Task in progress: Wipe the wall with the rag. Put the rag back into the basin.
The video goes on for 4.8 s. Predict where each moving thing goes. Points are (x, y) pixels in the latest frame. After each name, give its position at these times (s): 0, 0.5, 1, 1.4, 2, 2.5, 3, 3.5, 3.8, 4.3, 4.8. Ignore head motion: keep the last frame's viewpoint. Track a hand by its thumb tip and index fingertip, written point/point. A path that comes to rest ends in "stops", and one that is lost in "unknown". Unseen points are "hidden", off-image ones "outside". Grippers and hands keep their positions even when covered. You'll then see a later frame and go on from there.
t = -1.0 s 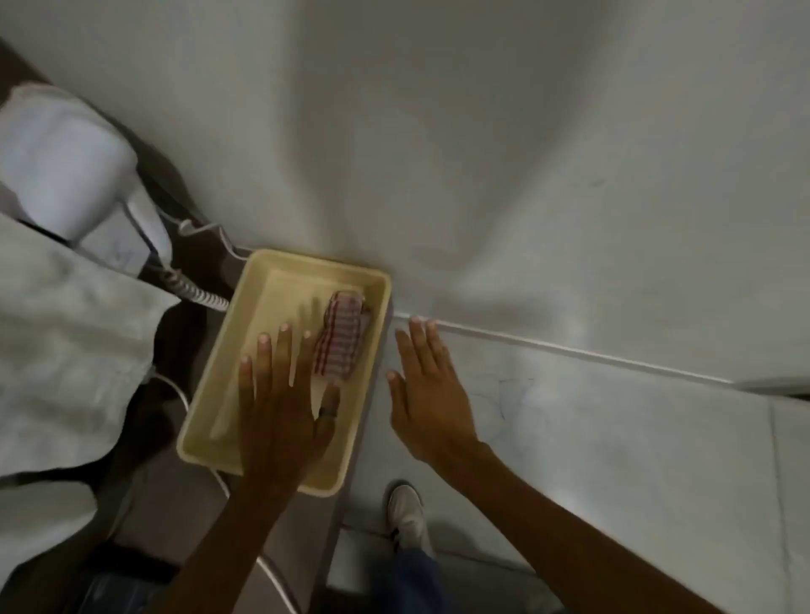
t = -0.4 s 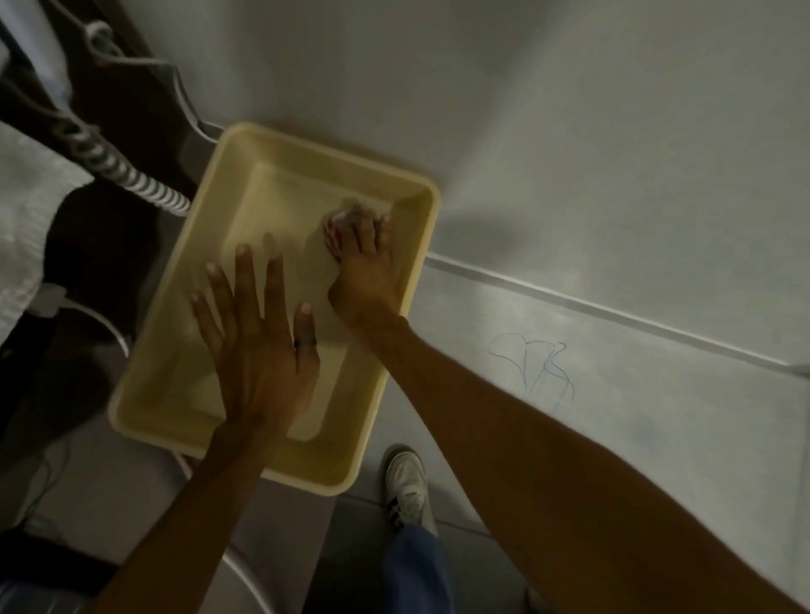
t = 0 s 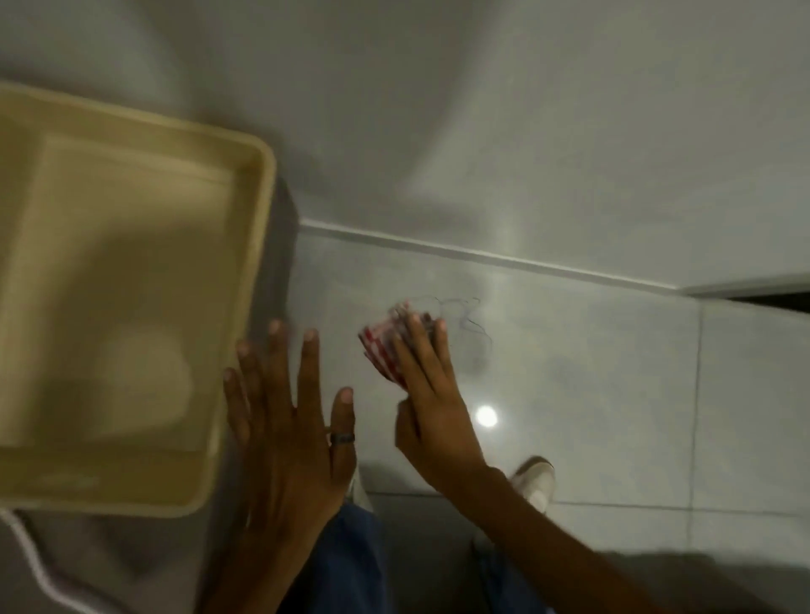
red and white checkered rag: (392, 342) (502, 365) (476, 335) (455, 308) (406, 314) (438, 365) (464, 330) (428, 356) (477, 362) (433, 320) (416, 381)
left hand: (341, 386)/(297, 330) (420, 369)/(407, 340) (408, 363)/(396, 337) (408, 362)/(395, 336) (409, 362)/(396, 336) (406, 361)/(395, 336) (409, 361)/(397, 336) (406, 362)/(394, 337) (406, 362)/(395, 336) (409, 361)/(395, 338) (406, 351)/(407, 325)
right hand: (412, 396)/(405, 329) (499, 380)/(508, 356) (477, 345)/(481, 321) (459, 312)/(463, 286) (411, 324)/(412, 296) (440, 381)/(437, 355) (465, 339)/(463, 316) (426, 372)/(424, 347) (478, 374)/(474, 351) (437, 339)/(433, 312) (428, 325)/(450, 290)

